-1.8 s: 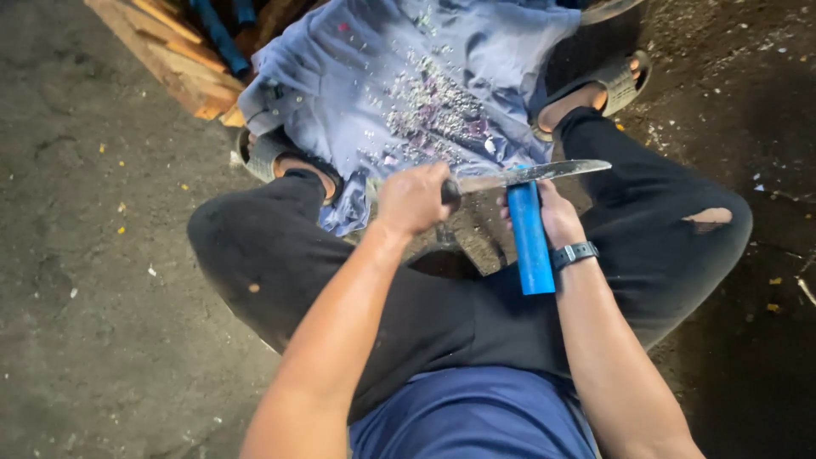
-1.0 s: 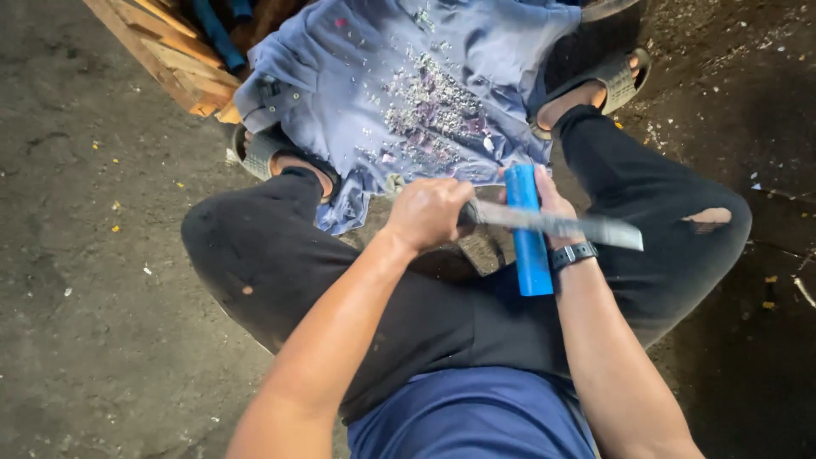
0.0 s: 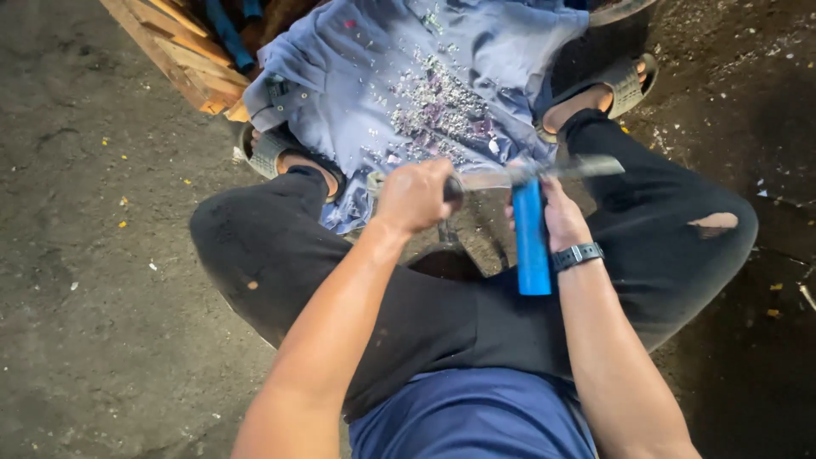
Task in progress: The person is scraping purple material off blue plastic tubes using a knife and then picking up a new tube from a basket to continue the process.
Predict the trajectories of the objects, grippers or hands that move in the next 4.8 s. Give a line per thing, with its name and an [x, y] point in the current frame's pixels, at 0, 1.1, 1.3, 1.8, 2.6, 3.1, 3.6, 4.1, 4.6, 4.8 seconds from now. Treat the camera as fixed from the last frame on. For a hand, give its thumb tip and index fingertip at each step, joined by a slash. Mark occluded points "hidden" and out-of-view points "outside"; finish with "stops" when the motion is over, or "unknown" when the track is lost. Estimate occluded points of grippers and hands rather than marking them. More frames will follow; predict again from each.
long knife with dark handle: [516, 176] [504, 167] [536, 230] [522, 193] [521, 192] [503, 174] [532, 223] [507, 172] [518, 188] [510, 179]
left hand: [456, 207]/[442, 184] [451, 200]/[437, 174] [478, 234]/[468, 203] [464, 215]/[456, 195] [461, 205]/[452, 189] [455, 202]/[439, 178] [468, 227]/[465, 201] [449, 202]/[441, 180] [452, 216]/[447, 191] [454, 214]/[444, 188]
right hand: [534, 162]/[511, 189] [541, 168]/[510, 184] [532, 162]/[512, 181] [539, 163]/[510, 188] [533, 169]/[512, 192] [529, 168]/[514, 193] [510, 186]/[519, 181] [530, 165]/[512, 186] [528, 159]/[512, 188] [534, 170]/[516, 191]

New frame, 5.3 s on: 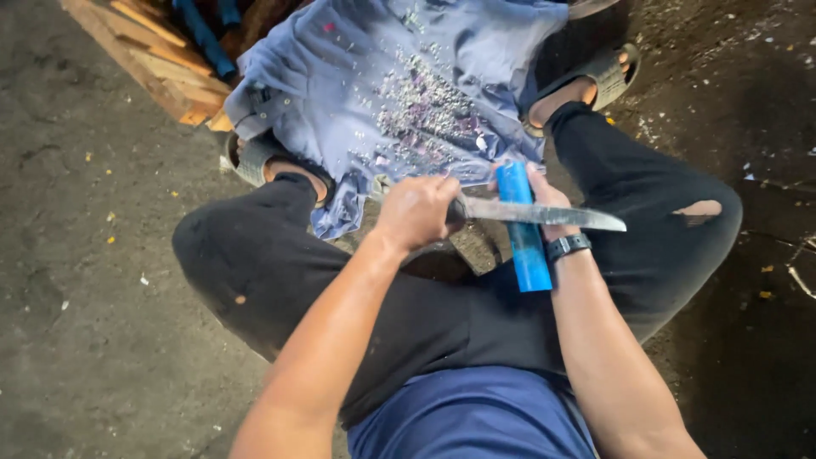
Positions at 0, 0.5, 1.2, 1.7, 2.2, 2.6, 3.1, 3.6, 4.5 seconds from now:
long knife with dark handle: [518, 213] [501, 169] [461, 155] [436, 204] [439, 187] [443, 178] [432, 161] [536, 209] [485, 176]
blue plastic tube: [524, 227] [528, 224] [529, 217] [487, 119] outside outside stops
blue plastic tube with purple residue: hidden hidden hidden outside outside outside [523, 38] [527, 222] [522, 222]
left hand: [454, 227]/[449, 196] [447, 202]/[433, 180] [443, 195]/[419, 183] [415, 215]/[402, 220] [431, 205]/[403, 197] [432, 197]/[406, 202] [430, 166]/[405, 165] [489, 231]/[470, 203] [467, 197]/[440, 187]
right hand: [510, 150]/[496, 177] [521, 153]/[502, 175] [524, 154]/[495, 166] [484, 91]/[471, 115] outside outside [563, 28]/[494, 29] [530, 157]/[495, 186] [525, 172]/[508, 198]

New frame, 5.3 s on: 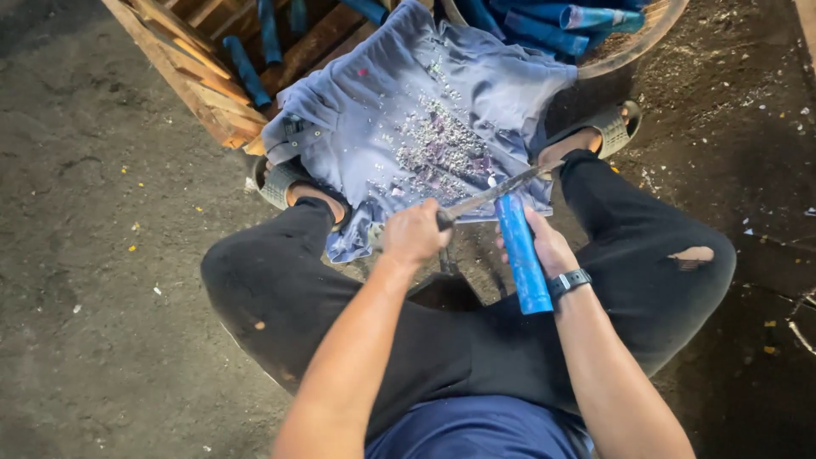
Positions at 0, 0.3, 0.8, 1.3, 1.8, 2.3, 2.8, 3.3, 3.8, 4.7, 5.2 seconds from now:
long knife with dark handle: [485, 198] [506, 225] [479, 208] [484, 203] [512, 228] [530, 254] [516, 228] [485, 199] [497, 211] [522, 242] [517, 234]
left hand: [456, 237]/[435, 226] [468, 245]/[452, 232] [454, 238]/[439, 225] [450, 235]/[434, 221] [467, 247]/[455, 234] [483, 267]/[464, 239] [466, 243]/[459, 237] [451, 235]/[436, 223] [446, 237]/[439, 224] [462, 258]/[457, 242] [467, 255]/[458, 234]
right hand: [518, 201]/[502, 226] [515, 202]/[506, 223] [516, 208]/[505, 224] [519, 203]/[506, 227] [523, 211]/[514, 219] [525, 208]/[513, 226] [528, 206]/[516, 230] [524, 205]/[509, 223] [526, 202]/[516, 218] [524, 206]/[509, 217] [521, 202]/[514, 212]

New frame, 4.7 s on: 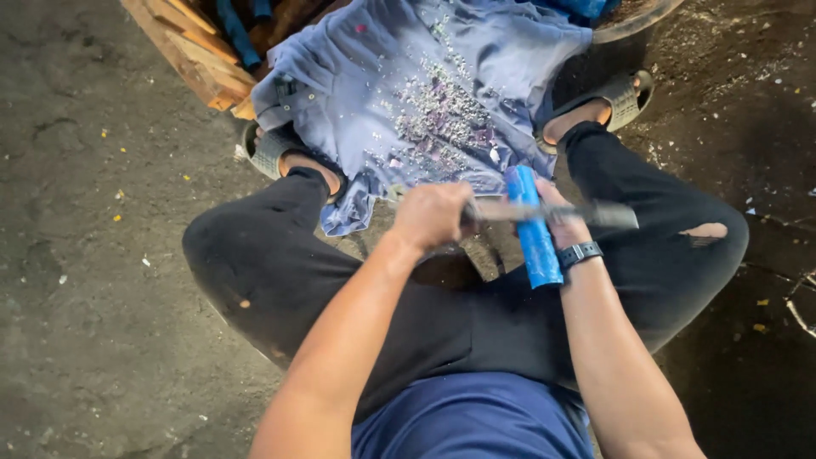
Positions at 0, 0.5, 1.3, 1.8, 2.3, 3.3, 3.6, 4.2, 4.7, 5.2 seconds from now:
long knife with dark handle: [529, 212] [524, 203] [528, 209] [536, 219] [517, 195] [535, 206] [517, 185] [517, 186] [514, 179] [535, 213]
left hand: [466, 227]/[460, 210] [470, 225]/[461, 203] [466, 222]/[462, 208] [474, 230]/[469, 206] [464, 217]/[456, 199] [469, 225]/[463, 205] [460, 213]/[451, 194] [459, 213]/[453, 194] [459, 207]/[445, 189] [469, 221]/[464, 204]

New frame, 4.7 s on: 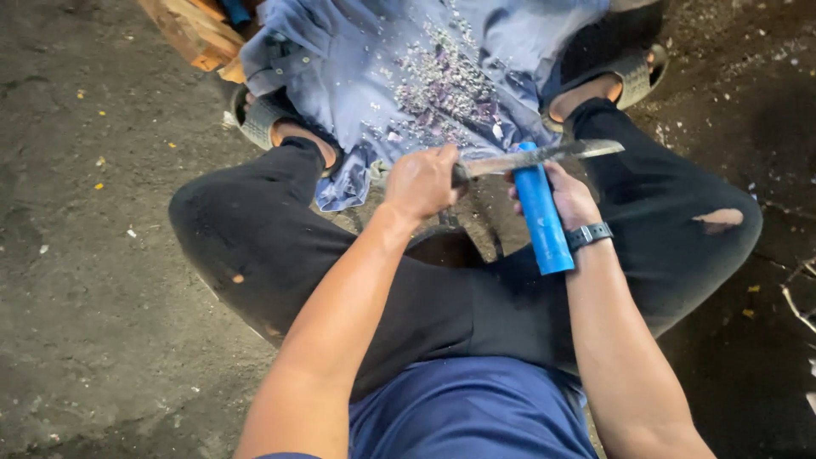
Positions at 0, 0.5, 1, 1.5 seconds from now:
long knife with dark handle: [520, 161] [541, 197] [512, 156] [515, 161]
left hand: [462, 188]/[448, 169] [472, 203]/[467, 186] [462, 193]/[447, 175] [448, 181]/[451, 182]
right hand: [530, 158]/[518, 165] [533, 151]/[517, 161] [537, 145]/[520, 172] [552, 153]/[521, 163]

